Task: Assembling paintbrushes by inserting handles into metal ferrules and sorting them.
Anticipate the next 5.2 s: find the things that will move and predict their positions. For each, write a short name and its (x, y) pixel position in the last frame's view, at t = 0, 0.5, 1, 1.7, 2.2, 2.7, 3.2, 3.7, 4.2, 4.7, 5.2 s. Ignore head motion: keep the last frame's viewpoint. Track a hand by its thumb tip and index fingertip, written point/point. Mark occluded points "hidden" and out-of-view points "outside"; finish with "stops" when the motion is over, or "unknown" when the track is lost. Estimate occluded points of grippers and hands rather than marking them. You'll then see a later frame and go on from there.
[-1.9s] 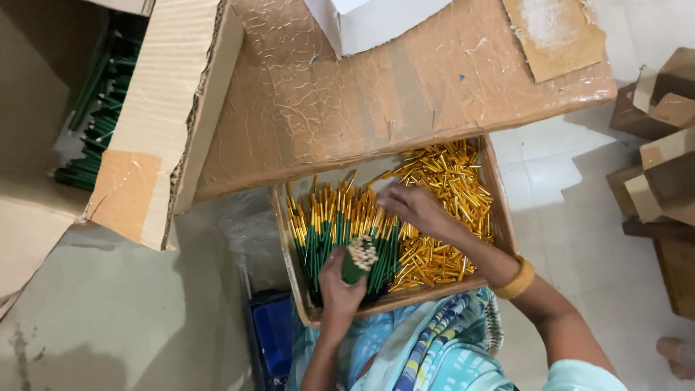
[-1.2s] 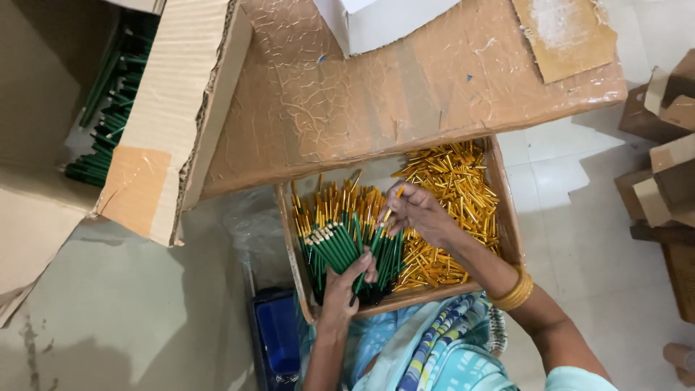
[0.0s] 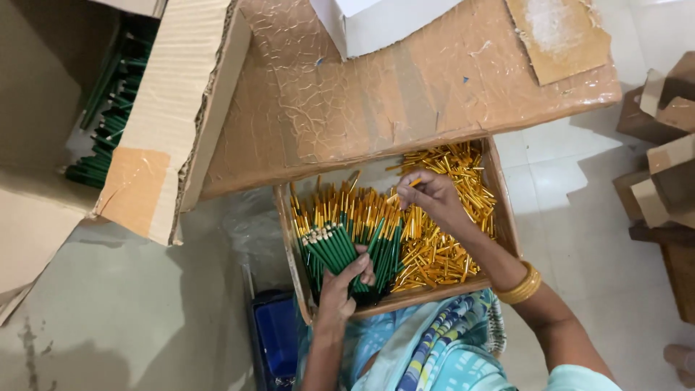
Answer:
bundle of green brush handles: (337, 253) (349, 263) (323, 269) (349, 243) (360, 268) (326, 260) (342, 252) (333, 272) (335, 248) (362, 273) (310, 275)
gold metal ferrule: (409, 186) (404, 210) hidden hidden hidden hidden hidden hidden hidden hidden hidden
gold metal ferrule: hidden hidden hidden hidden hidden hidden hidden hidden (394, 201) (389, 219) hidden
left hand: (364, 260)/(363, 250) (378, 261)/(372, 255) (347, 272)/(343, 266) (375, 249)/(374, 240) (370, 266)/(361, 250) (353, 264)/(348, 249) (372, 258)/(371, 249) (353, 275)/(347, 271) (361, 258)/(363, 247) (360, 280)/(360, 259) (337, 276)/(334, 277)
right hand: (403, 189)/(398, 189) (400, 212)/(398, 217) (404, 178)/(407, 179) (404, 191)/(401, 197) (390, 209)/(390, 215) (393, 175)/(384, 161) (390, 211)/(389, 212) (402, 174)/(404, 176) (392, 200)/(388, 204) (382, 223)/(383, 228) (404, 180)/(407, 178)

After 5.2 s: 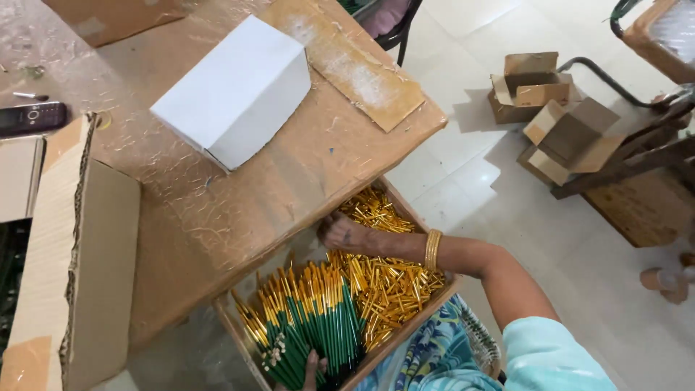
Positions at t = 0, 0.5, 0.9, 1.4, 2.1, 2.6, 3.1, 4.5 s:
bundle of green brush handles: (285, 365) (284, 343) (296, 327) (328, 341) (279, 342) (295, 326) (292, 347) (295, 343)
left hand: (311, 351)/(310, 353) (313, 334)/(302, 325) (320, 318)/(320, 314) (331, 335)/(319, 322) (306, 333)/(304, 328) (324, 317)/(320, 310) (312, 343)/(308, 339) (313, 338)/(310, 338)
right hand: (332, 233)/(334, 229) (327, 231)/(311, 219) (328, 262)/(323, 268) (331, 280)/(336, 288) (315, 233)/(314, 227) (324, 268)/(325, 273) (324, 238)/(314, 234) (338, 223)/(326, 222)

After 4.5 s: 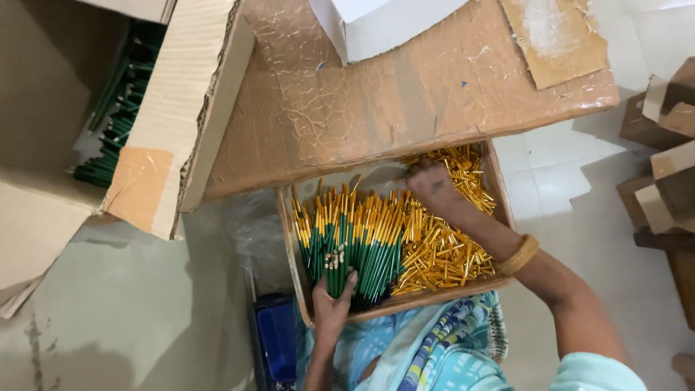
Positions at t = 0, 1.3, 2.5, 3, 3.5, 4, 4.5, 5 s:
bundle of green brush handles: (336, 272) (356, 244) (321, 263) (337, 250) (341, 270) (325, 265) (342, 251) (355, 264)
left hand: (354, 275)/(349, 273) (385, 248)/(384, 240) (346, 265)/(346, 257) (365, 257)/(366, 248) (356, 270)/(351, 261) (353, 268)/(348, 256) (368, 259)/(372, 250) (370, 257)/(360, 249)
right hand: (416, 180)/(405, 173) (411, 193)/(410, 199) (388, 186)/(387, 178) (397, 200)/(393, 203) (414, 169)/(406, 166) (395, 175)/(393, 165) (400, 205)/(397, 210) (404, 221)/(399, 225)

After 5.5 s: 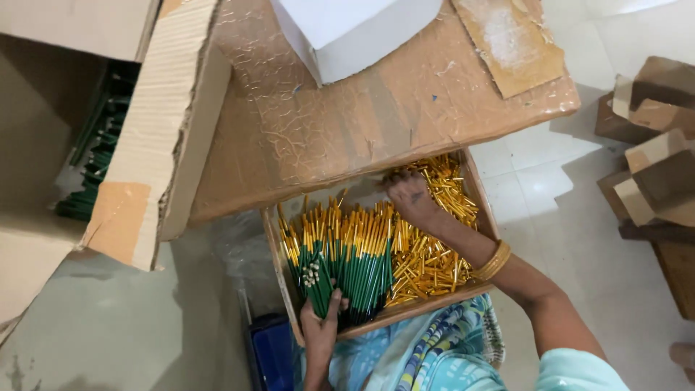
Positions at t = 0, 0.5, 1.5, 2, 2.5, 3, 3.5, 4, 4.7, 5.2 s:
bundle of green brush handles: (317, 288) (331, 260) (316, 281) (332, 259) (343, 282) (318, 271) (332, 255) (339, 281) (326, 265) (330, 264)
left hand: (336, 291)/(333, 284) (357, 266)/(360, 257) (336, 284)/(330, 278) (359, 268)/(361, 257) (349, 281)/(341, 270) (345, 275)/(342, 266) (358, 261)/(359, 251) (342, 287)/(332, 272) (351, 273)/(353, 261) (361, 269)/(361, 263)
right hand: (400, 192)/(399, 194) (389, 205)/(386, 208) (383, 175)/(375, 165) (381, 218)/(377, 222) (378, 198)/(382, 200) (387, 184)/(376, 173) (384, 210)/(383, 213) (386, 206)/(382, 202) (383, 210)/(378, 213) (385, 228)/(382, 231)

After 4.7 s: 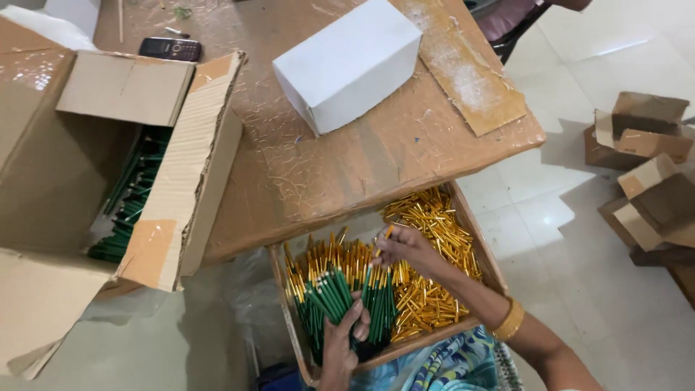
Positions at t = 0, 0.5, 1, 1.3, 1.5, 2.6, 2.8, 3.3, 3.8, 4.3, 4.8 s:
bundle of green brush handles: (333, 299) (337, 298) (329, 311) (322, 312) (325, 305) (359, 303) (346, 310) (324, 301) (337, 290) (351, 302) (327, 297)
left hand: (358, 305)/(359, 293) (367, 300)/(367, 295) (346, 318)/(340, 304) (340, 319)/(340, 314) (345, 311)/(348, 309) (371, 304)/(370, 295) (352, 309)/(346, 304) (347, 303)/(343, 292) (365, 296)/(358, 292) (352, 304)/(343, 295) (353, 297)/(350, 284)
right hand: (382, 241)/(377, 244) (384, 257)/(383, 261) (393, 220)/(397, 219) (396, 231)/(404, 231) (403, 229)/(403, 224) (381, 255)/(381, 263) (389, 234)/(387, 231) (379, 212)/(377, 208) (383, 239)/(380, 243) (378, 245)/(379, 251) (370, 230)/(368, 230)

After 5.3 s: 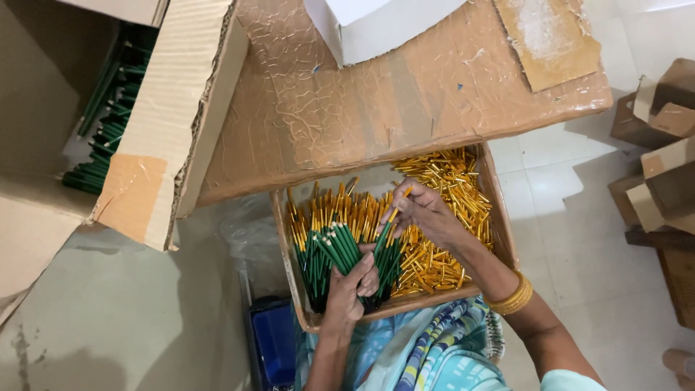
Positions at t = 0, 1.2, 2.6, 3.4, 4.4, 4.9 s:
bundle of green brush handles: (343, 250) (340, 246) (336, 241) (330, 264) (345, 249) (359, 268)
left hand: (368, 258)/(372, 247) (361, 254)/(366, 244) (358, 250)/(363, 236) (341, 267)/(339, 261) (369, 258)/(373, 244) (357, 269)/(356, 252)
right hand: (400, 198)/(397, 203) (393, 197)/(389, 201) (391, 190)/(387, 191) (405, 178)/(412, 188) (398, 206)/(396, 208) (394, 216)/(390, 222)

